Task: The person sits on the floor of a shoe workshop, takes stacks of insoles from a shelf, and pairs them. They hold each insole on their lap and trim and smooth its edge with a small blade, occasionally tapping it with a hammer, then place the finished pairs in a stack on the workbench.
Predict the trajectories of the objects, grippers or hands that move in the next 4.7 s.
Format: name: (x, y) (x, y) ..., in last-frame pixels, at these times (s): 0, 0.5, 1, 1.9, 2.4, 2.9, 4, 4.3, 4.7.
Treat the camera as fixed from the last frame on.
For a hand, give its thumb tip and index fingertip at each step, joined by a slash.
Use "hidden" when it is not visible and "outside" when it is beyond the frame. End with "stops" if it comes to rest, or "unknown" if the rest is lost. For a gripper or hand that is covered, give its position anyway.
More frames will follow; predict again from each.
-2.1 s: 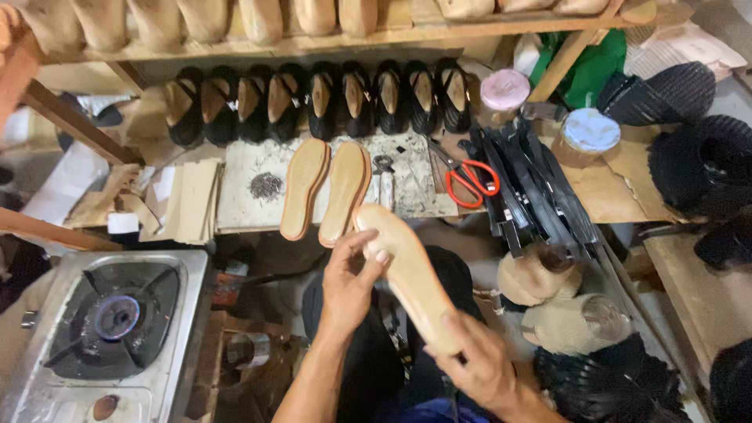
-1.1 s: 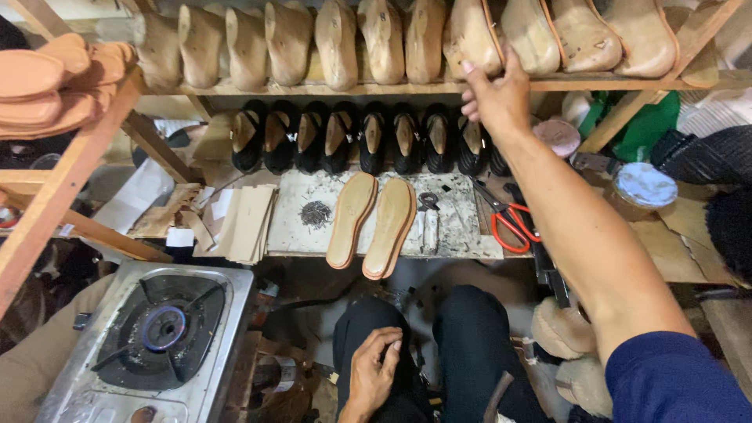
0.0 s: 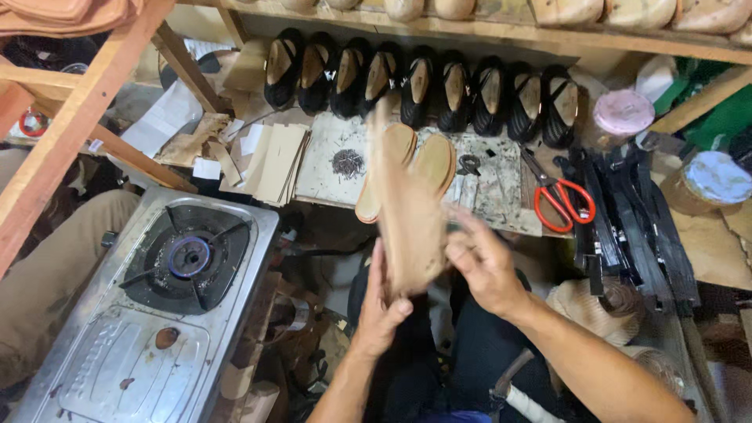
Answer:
wooden shoe last: (408, 217) (427, 320) (467, 331) (449, 316) (453, 313) (444, 311) (461, 334) (459, 325) (461, 300)
tan insole with orange edge: (432, 165) (432, 165) (432, 184) (498, 300) (457, 306) (445, 306) (454, 349) (456, 341) (462, 315)
left hand: (410, 298)/(379, 248) (370, 365)/(396, 314) (406, 338)/(444, 321) (410, 337)/(413, 292) (403, 328)/(393, 287) (404, 327)/(393, 284) (363, 346)/(362, 325) (374, 340)/(371, 318) (411, 315)/(402, 301)
right hand: (455, 236)/(462, 195) (407, 242)/(403, 211) (402, 241)/(411, 210) (460, 314)/(455, 294) (429, 325)/(429, 306) (417, 326)/(420, 307) (479, 349)/(485, 319) (489, 343)/(492, 318) (496, 284)/(499, 264)

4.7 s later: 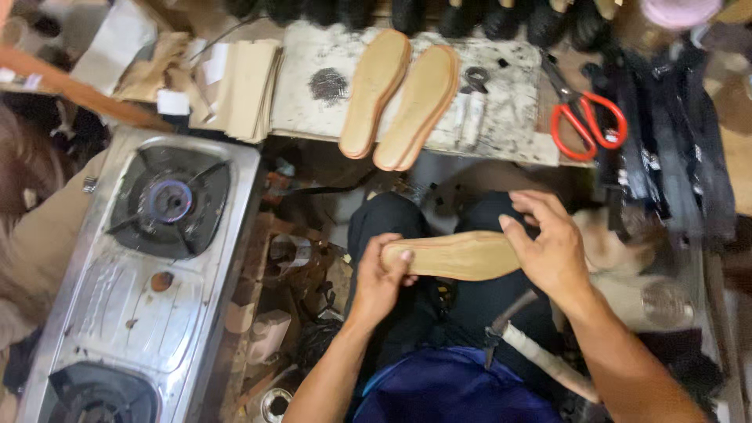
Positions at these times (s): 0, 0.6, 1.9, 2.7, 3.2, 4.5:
hammer with white-wrapped handle: (535, 351) (535, 351) (535, 351) (535, 351) (535, 351) (528, 323)
right hand: (501, 220)/(506, 198) (331, 84)/(333, 75) (402, 183)/(396, 176) (426, 240)/(413, 226) (426, 241)/(411, 226) (494, 334)/(495, 325)

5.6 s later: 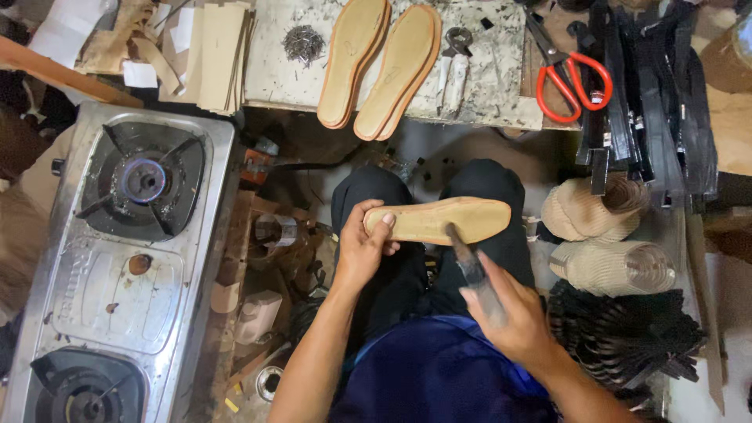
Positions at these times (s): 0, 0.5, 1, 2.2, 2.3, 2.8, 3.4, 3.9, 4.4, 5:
wooden shoe last: (437, 211) (462, 237) (442, 266) (411, 247) (410, 245) (413, 249) (446, 277) (447, 273) stops
tan insole with orange edge: (437, 222) (462, 253) (440, 278) (407, 249) (406, 248) (410, 250) (444, 275) (446, 271) stops
hammer with white-wrapped handle: (478, 280) (490, 299) (490, 299) (490, 299) (490, 299) (490, 299) (490, 299) (490, 299) (490, 299) (502, 266)
left hand: (388, 218)/(382, 204) (396, 264)/(391, 246) (439, 266)/(431, 227) (389, 209)/(396, 195) (390, 208)/(397, 194) (397, 210)/(402, 195) (462, 234)/(460, 222) (461, 246)/(463, 224) (457, 243)/(456, 237) (453, 240)/(457, 230)
right hand: (470, 295)/(477, 258) (512, 268)/(530, 234) (456, 268)/(467, 233) (310, 37)/(311, 31) (307, 31)/(312, 30) (351, 31)/(352, 35) (488, 237)/(486, 225) (467, 239)/(473, 229) (486, 298)/(497, 271) (493, 288)/(500, 258)

